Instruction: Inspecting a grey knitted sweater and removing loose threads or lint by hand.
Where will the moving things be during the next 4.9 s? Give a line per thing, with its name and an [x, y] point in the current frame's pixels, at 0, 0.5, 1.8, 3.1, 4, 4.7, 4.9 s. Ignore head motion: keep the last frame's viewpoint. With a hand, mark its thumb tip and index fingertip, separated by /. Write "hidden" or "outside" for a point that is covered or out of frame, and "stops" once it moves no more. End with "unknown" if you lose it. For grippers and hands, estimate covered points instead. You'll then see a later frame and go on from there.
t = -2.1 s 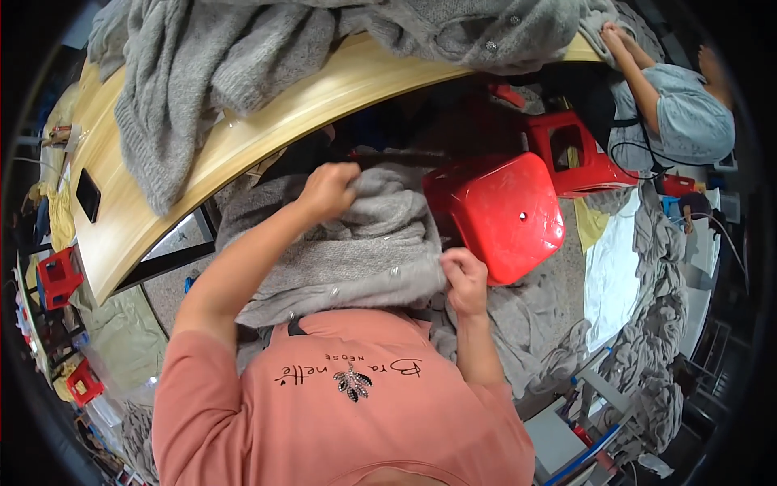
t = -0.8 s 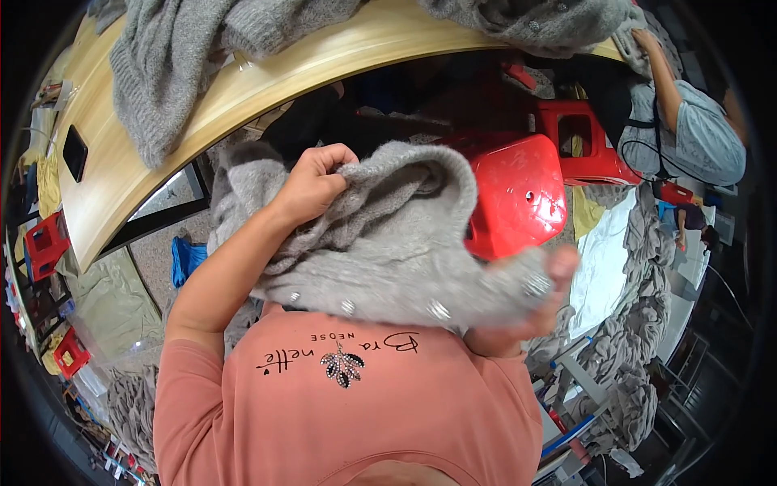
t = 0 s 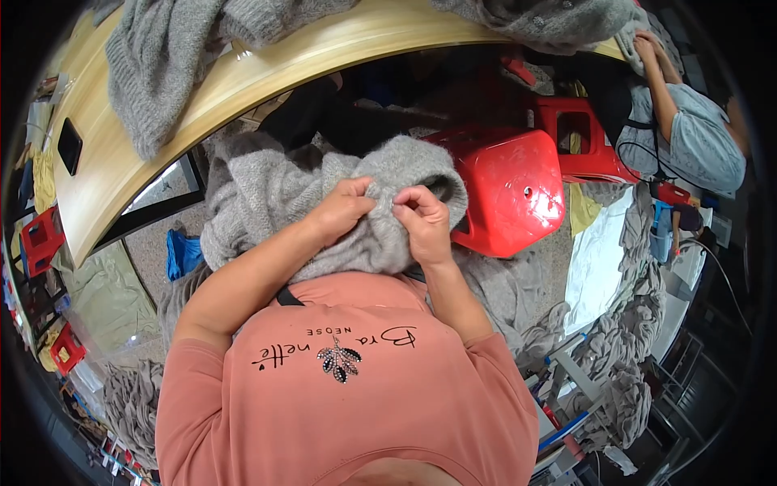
grey knitted cardigan: [330, 204] [332, 198] [329, 198] [328, 197] [373, 189] [369, 200] [372, 196]
left hand: [378, 205]/[390, 196] [378, 209]/[384, 204] [369, 214]/[372, 210] [384, 213]/[402, 203] [359, 205]/[357, 200] [300, 176]/[300, 181] [330, 193]/[330, 190]
right hand: [390, 213]/[393, 203] [379, 220]/[388, 200] [391, 222]/[382, 211] [413, 221]/[418, 205] [368, 219]/[389, 215] [405, 235]/[408, 221] [428, 231]/[429, 214]

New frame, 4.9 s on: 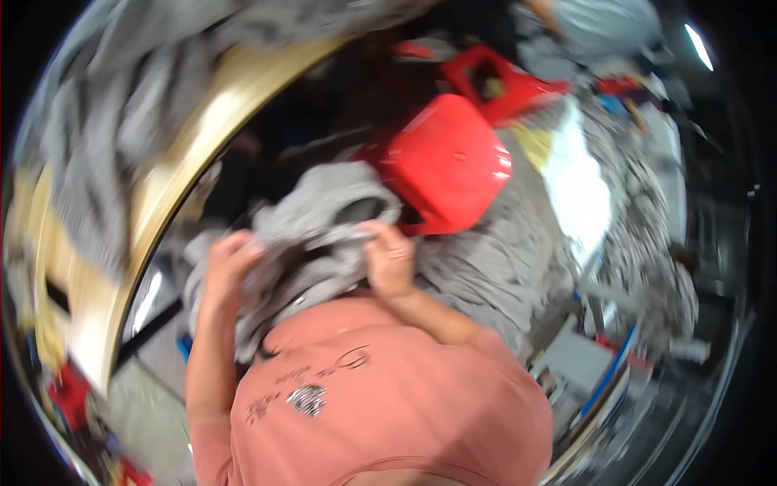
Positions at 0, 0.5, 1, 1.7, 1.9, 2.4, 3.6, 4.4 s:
grey knitted cardigan: [297, 237] [270, 257] [265, 251] [260, 253] [259, 250] [262, 250] [259, 254] [279, 259]
left hand: [261, 251]/[262, 248] [278, 254]/[278, 255] [300, 274]/[304, 268] [314, 258]/[312, 260] [316, 259]/[315, 264] [308, 263]/[310, 258] [305, 255]/[304, 249] [281, 247]/[278, 249]
right hand: [364, 242]/[356, 227] [355, 249]/[354, 237] [327, 273]/[309, 259] [325, 293]/[313, 289] [326, 280]/[315, 278] [324, 258]/[315, 256] [329, 225]/[324, 216] [339, 262]/[342, 251]

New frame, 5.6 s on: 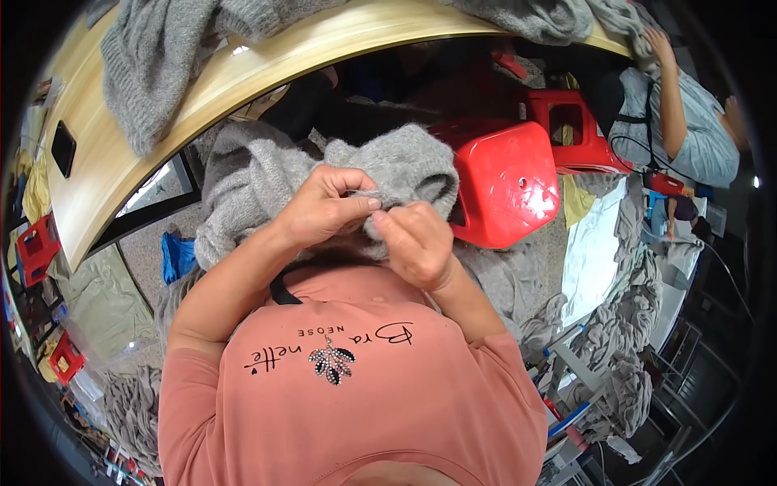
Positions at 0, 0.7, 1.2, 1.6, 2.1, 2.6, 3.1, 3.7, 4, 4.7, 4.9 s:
grey knitted cardigan: [325, 182] [322, 182] [323, 180] [327, 182] [339, 198] [341, 206] [342, 200] [339, 201] [332, 202] [336, 191] [326, 184]
left hand: [376, 203]/[374, 204] [362, 207]/[365, 205] [361, 199]/[360, 198] [355, 203]/[357, 201] [336, 180]/[334, 177] [341, 181]/[340, 179] [338, 181]/[335, 183] [327, 178]/[321, 186] [318, 170]/[317, 177] [342, 205]/[337, 202] [358, 218]/[354, 220]
right hand: [385, 229]/[381, 217] [389, 215]/[378, 208] [388, 210]/[378, 196] [379, 203]/[371, 191] [416, 200]/[419, 190] [454, 235]/[455, 231] [403, 215]/[392, 192] [395, 208]/[389, 192] [401, 240]/[412, 215] [363, 264]/[347, 258] [366, 242]/[361, 234]

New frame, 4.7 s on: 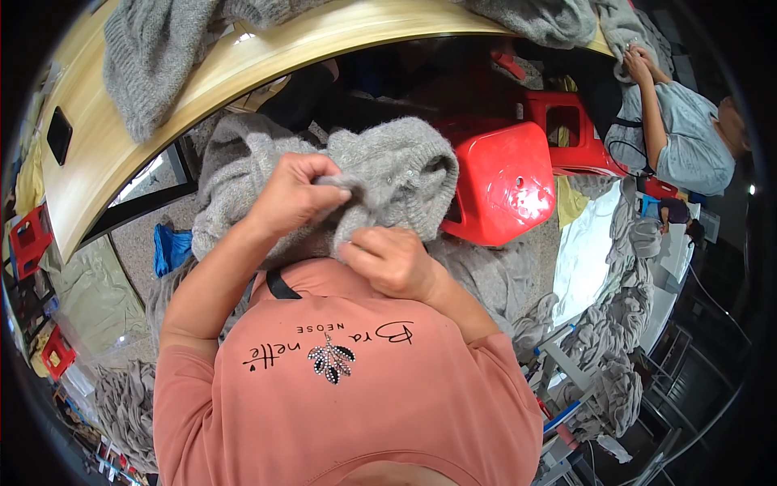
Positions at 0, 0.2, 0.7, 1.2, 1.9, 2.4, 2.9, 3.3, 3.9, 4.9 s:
grey knitted cardigan: [340, 182] [331, 175] [327, 175] [326, 175] [324, 178] [324, 173] [321, 171] [331, 182] [430, 179] hidden
left hand: [346, 197]/[341, 194] [361, 211]/[357, 212] [349, 216]/[349, 209] [340, 206]/[338, 204] [335, 211]/[343, 207] [325, 206]/[326, 202] [337, 210]/[334, 207] [269, 181]/[271, 168] [432, 129]/[429, 121] [417, 164]/[422, 147]
right hand: [365, 258]/[349, 251] [369, 235]/[365, 226] [368, 218]/[359, 210] [361, 212]/[355, 202] [361, 214]/[357, 208] [352, 203]/[342, 188] [349, 196]/[341, 186] [419, 179]/[420, 161] [332, 279]/[329, 264] [417, 252]/[420, 244]

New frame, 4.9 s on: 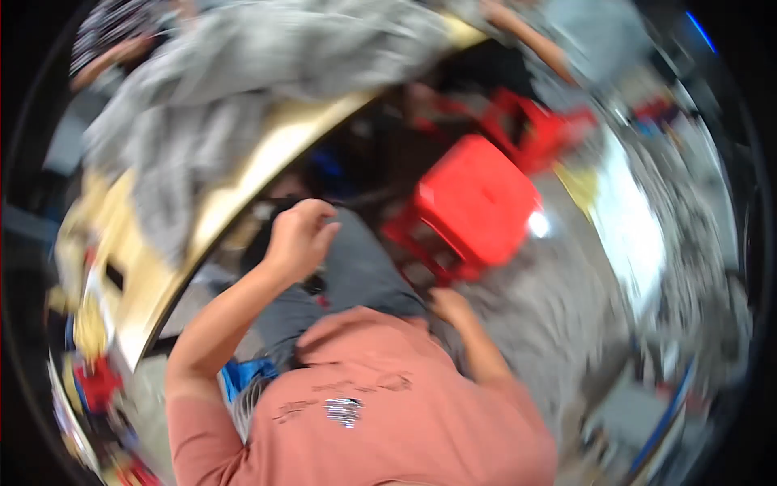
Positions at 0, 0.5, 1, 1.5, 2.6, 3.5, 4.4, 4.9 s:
grey knitted cardigan: [231, 134] [231, 134] [233, 147] [151, 120] [237, 275] [323, 265] [314, 283] [299, 266]
grey knitted sweater: [164, 182] [142, 200] [140, 241] stops
left hand: [331, 226]/[328, 213] [183, 210]/[176, 197] [191, 193]/[190, 176] unknown
right hand: [430, 305]/[431, 297] [427, 282]/[423, 278] [374, 272]/[371, 257] [374, 276]/[372, 260] [392, 209]/[360, 216] [475, 173]/[474, 156] [424, 196]/[422, 186] [306, 283]/[294, 275]

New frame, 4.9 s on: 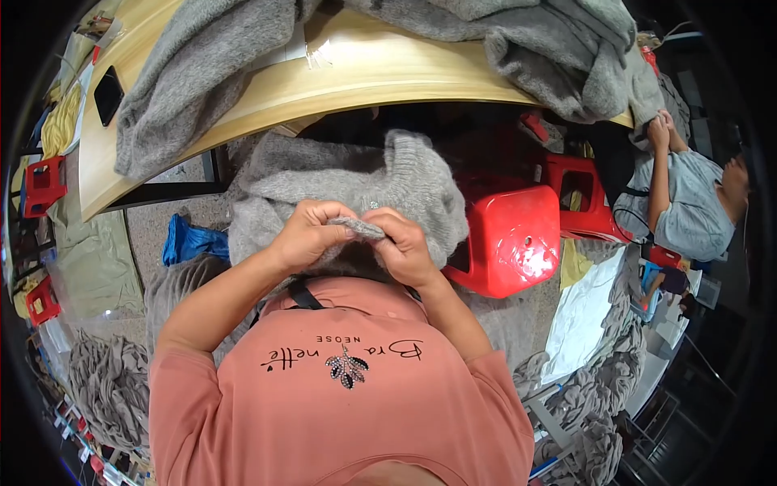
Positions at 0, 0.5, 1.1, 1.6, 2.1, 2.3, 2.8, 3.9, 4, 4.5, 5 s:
left hand: [351, 236]/[359, 228] [355, 234]/[360, 229] [350, 234]/[354, 229] [355, 221]/[356, 219] [356, 219]/[355, 225] [353, 217]/[352, 223] [341, 227]/[350, 222] [354, 224]/[355, 217] [344, 221]/[340, 219] [340, 234]/[334, 235] [356, 239]/[351, 245]
right hand: [370, 244]/[364, 228] [392, 235]/[409, 205] [418, 225]/[422, 210] [408, 227]/[401, 211] [379, 235]/[371, 227] [371, 233]/[364, 226] [367, 231]/[359, 223] [399, 219]/[400, 204] [408, 217]/[417, 204] [423, 235]/[422, 228] [370, 257]/[361, 252]

